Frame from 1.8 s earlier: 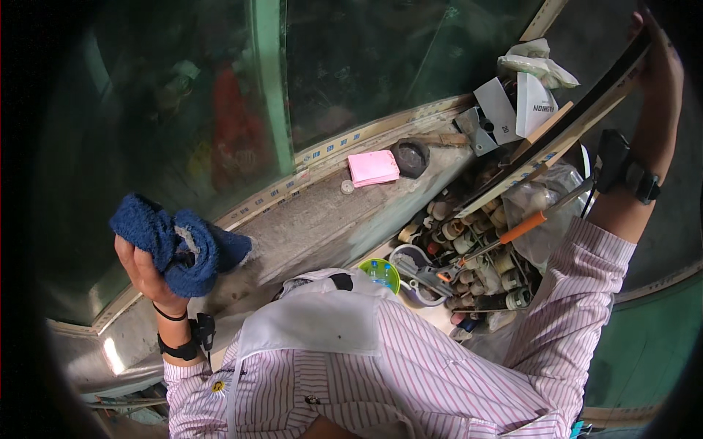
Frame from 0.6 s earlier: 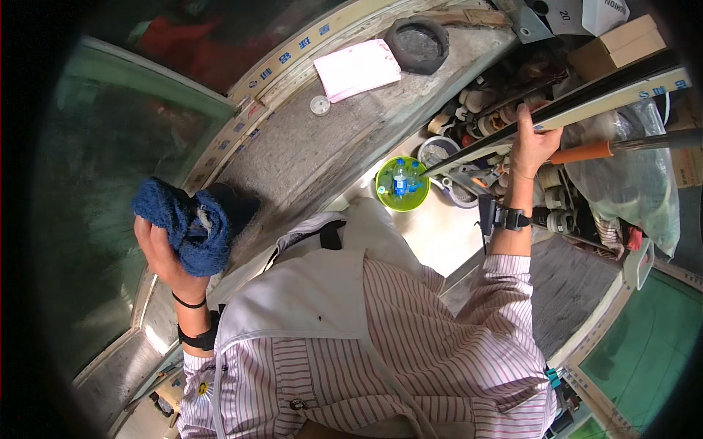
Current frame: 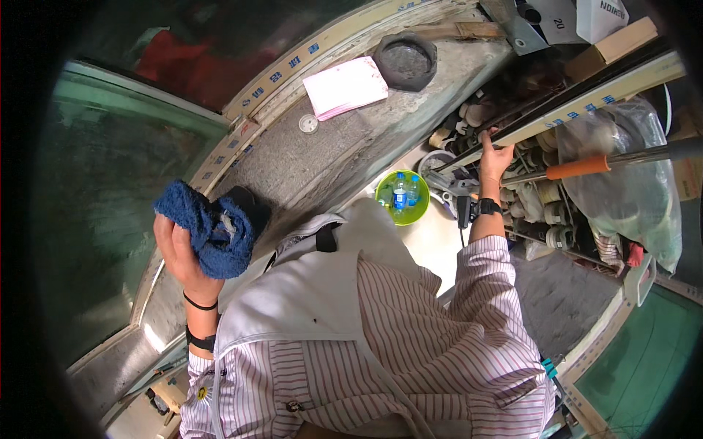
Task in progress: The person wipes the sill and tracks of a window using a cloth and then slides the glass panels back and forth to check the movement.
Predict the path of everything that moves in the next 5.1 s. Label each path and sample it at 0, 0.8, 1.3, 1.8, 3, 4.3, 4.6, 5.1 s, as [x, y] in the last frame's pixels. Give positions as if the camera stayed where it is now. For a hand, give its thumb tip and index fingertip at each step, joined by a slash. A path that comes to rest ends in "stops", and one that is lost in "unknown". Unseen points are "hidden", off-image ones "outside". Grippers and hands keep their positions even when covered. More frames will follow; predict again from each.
blue cloth: [211, 228] [228, 218] [416, 185] [432, 199] [460, 4] [472, 16] [462, 18] [448, 34]
long aluminium window frame piece: [549, 119] [528, 43] stops
dark round ashtray: [405, 61] [405, 61] [405, 61] [408, 64] [219, 220] stops
flat pink pad: [345, 88] [345, 88] [345, 88] [324, 82] [188, 263] stops
left hand: [213, 227]/[181, 209] [225, 216]/[196, 191] [385, 194]/[400, 141] [377, 95]/[394, 70] [226, 253]/[210, 229] [227, 250]/[209, 228] [228, 252]/[211, 231] [232, 252]/[215, 231]
right hand: [483, 131]/[497, 128] [467, 170]/[473, 166] [438, 183]/[391, 143] [463, 201]/[433, 160] outside outside [473, 5]/[478, 4] [444, 17]/[452, 15]

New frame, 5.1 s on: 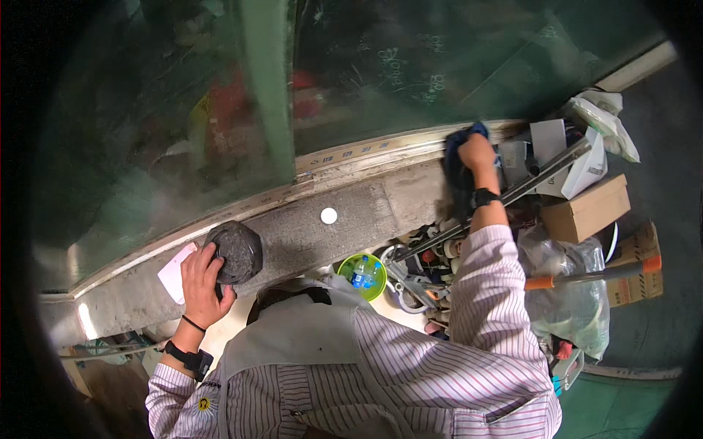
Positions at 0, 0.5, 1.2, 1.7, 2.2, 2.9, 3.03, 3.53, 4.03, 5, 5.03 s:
blue cloth: [461, 159] [434, 172] [454, 348] [434, 298] [402, 263] [467, 225] [484, 207] [479, 140] [480, 143] [369, 170] [380, 165]
worn brown wooden piece: [467, 163] [467, 163] [467, 163] [463, 179] [188, 287] [120, 277] [117, 288] stops
left hand: [224, 285]/[218, 259] [216, 287]/[203, 258] [439, 248]/[432, 224] [457, 201]/[456, 204] [158, 321]/[160, 301] [95, 287]/[80, 281] [115, 273]/[98, 263] [153, 272]/[141, 261] [154, 276]/[142, 264] [160, 274]/[151, 261] [160, 275]/[151, 262]
right hand: [466, 145]/[471, 143] [486, 159]/[491, 147] [518, 313]/[501, 307] [446, 295]/[433, 297] [406, 262]/[409, 255] [483, 219]/[479, 209] [508, 195]/[504, 189] [483, 149]/[485, 140] [480, 154]/[481, 140] [383, 173]/[374, 151] [395, 167]/[387, 142]

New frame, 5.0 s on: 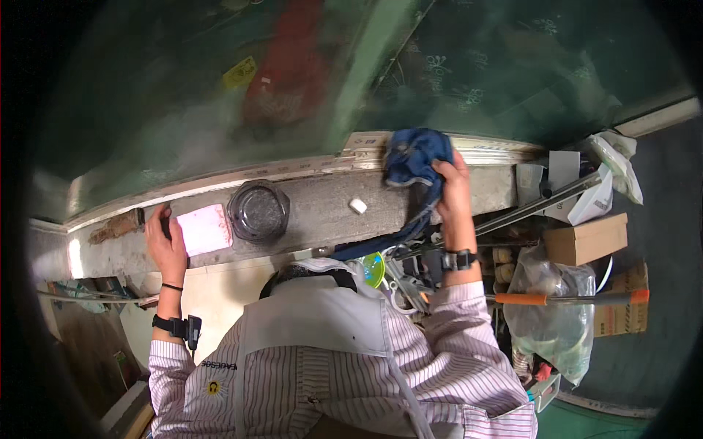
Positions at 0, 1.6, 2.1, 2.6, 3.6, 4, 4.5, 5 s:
blue cloth: [417, 159] [414, 163] [384, 163] [407, 158] [508, 166] [430, 168] [488, 168] [470, 166]
left hand: [170, 221]/[163, 206] [392, 261]/[410, 244] [325, 246]/[335, 232] [325, 245]/[337, 228] [319, 251]/[329, 235] [322, 245]/[335, 228] [311, 250]/[324, 233] [327, 251]/[337, 232]
right hand: [432, 164]/[428, 141] [423, 172]/[421, 155] [392, 170]/[388, 146] [410, 175]/[398, 156] [506, 164]/[508, 163] [407, 182]/[401, 159] [490, 173]/[489, 164] [461, 184]/[462, 168]

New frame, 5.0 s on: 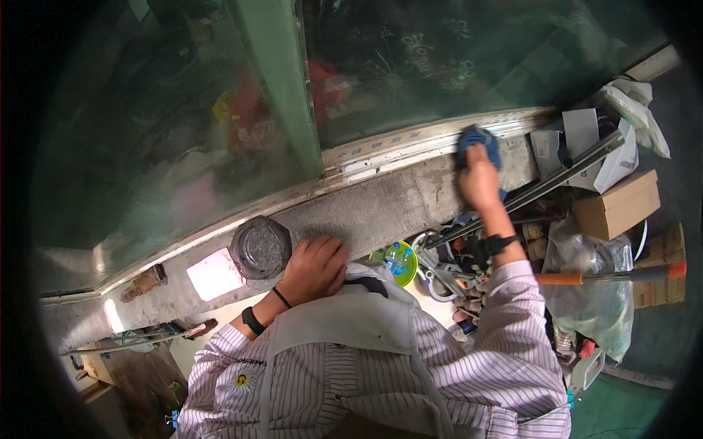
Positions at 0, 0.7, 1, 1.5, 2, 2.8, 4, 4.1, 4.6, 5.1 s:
blue cloth: [477, 146] [496, 187] [447, 175] [477, 222] [403, 199] [467, 220] [415, 178] [418, 185] [466, 180] [491, 184]
grey rectangular mat: [346, 219] [346, 219] [346, 219] [348, 216] [340, 197] [338, 226] stops
left hand: [340, 269]/[345, 250] [347, 261]/[351, 238] [342, 259]/[347, 242] [319, 260]/[319, 251] [300, 251]/[299, 242] [342, 258]/[343, 253] [343, 255]/[343, 245] [342, 259]/[342, 249] [335, 256]/[337, 251] [334, 255]/[335, 248]
right hand: [471, 167]/[468, 149] [510, 177]/[509, 164] [449, 161]/[457, 142] [496, 219]/[508, 205] [374, 220]/[376, 212] [485, 213]/[481, 199] [364, 184]/[359, 161] [356, 186]/[350, 162] [473, 139]/[472, 132] [530, 157]/[531, 151]

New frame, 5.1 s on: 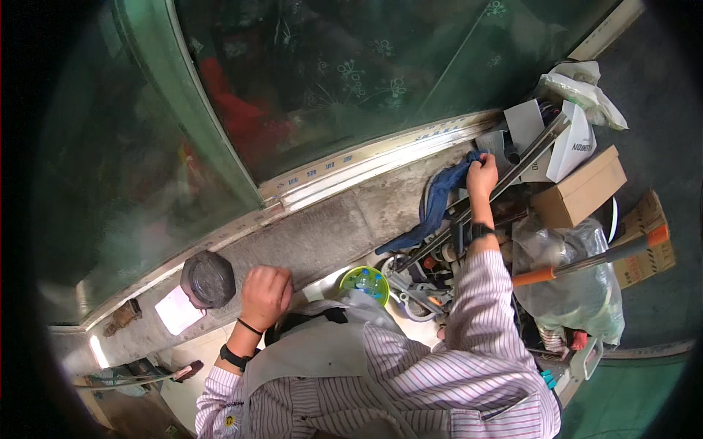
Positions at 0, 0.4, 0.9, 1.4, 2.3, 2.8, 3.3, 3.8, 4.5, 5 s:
blue cloth: [442, 195] [329, 215] [340, 223] stops
long aluminium window frame piece: [507, 179] [507, 179] [491, 186] [482, 190] [538, 132] [552, 114] [462, 183] [477, 231] [537, 202] [527, 157]
left hand: [287, 282]/[286, 276] [335, 271]/[343, 238] [318, 262]/[317, 232] [296, 277]/[295, 256] [383, 281]/[400, 253] [432, 254]/[428, 219] [473, 234]/[459, 201] [662, 158]/[633, 144] [413, 266]/[420, 247] [400, 253]/[415, 230]
right hand: [478, 161]/[479, 155] [354, 188]/[353, 165] [463, 212]/[481, 205] [448, 222]/[459, 219] [471, 226]/[479, 188] [581, 201]/[550, 91] unknown

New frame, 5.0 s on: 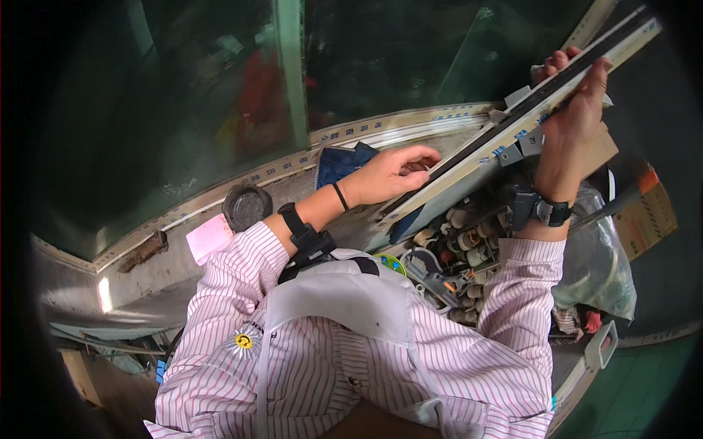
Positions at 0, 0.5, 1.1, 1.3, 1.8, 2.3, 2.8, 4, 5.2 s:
blue cloth: [343, 165] [343, 165] [381, 177] [378, 184] [389, 190] [360, 205] stops
long aluminium window frame piece: [522, 119] [499, 128] [448, 59] [442, 55] [441, 53] [433, 52] [404, 39] [400, 36] outside
left hand: [427, 176]/[438, 162] [420, 175]/[433, 150] [343, 187]/[345, 178] [337, 190]/[338, 184] [374, 198]/[376, 193] [343, 220]/[338, 216] stops
right hand: [607, 67]/[569, 52] [596, 44]/[559, 32] outside outside outside outside outside outside outside

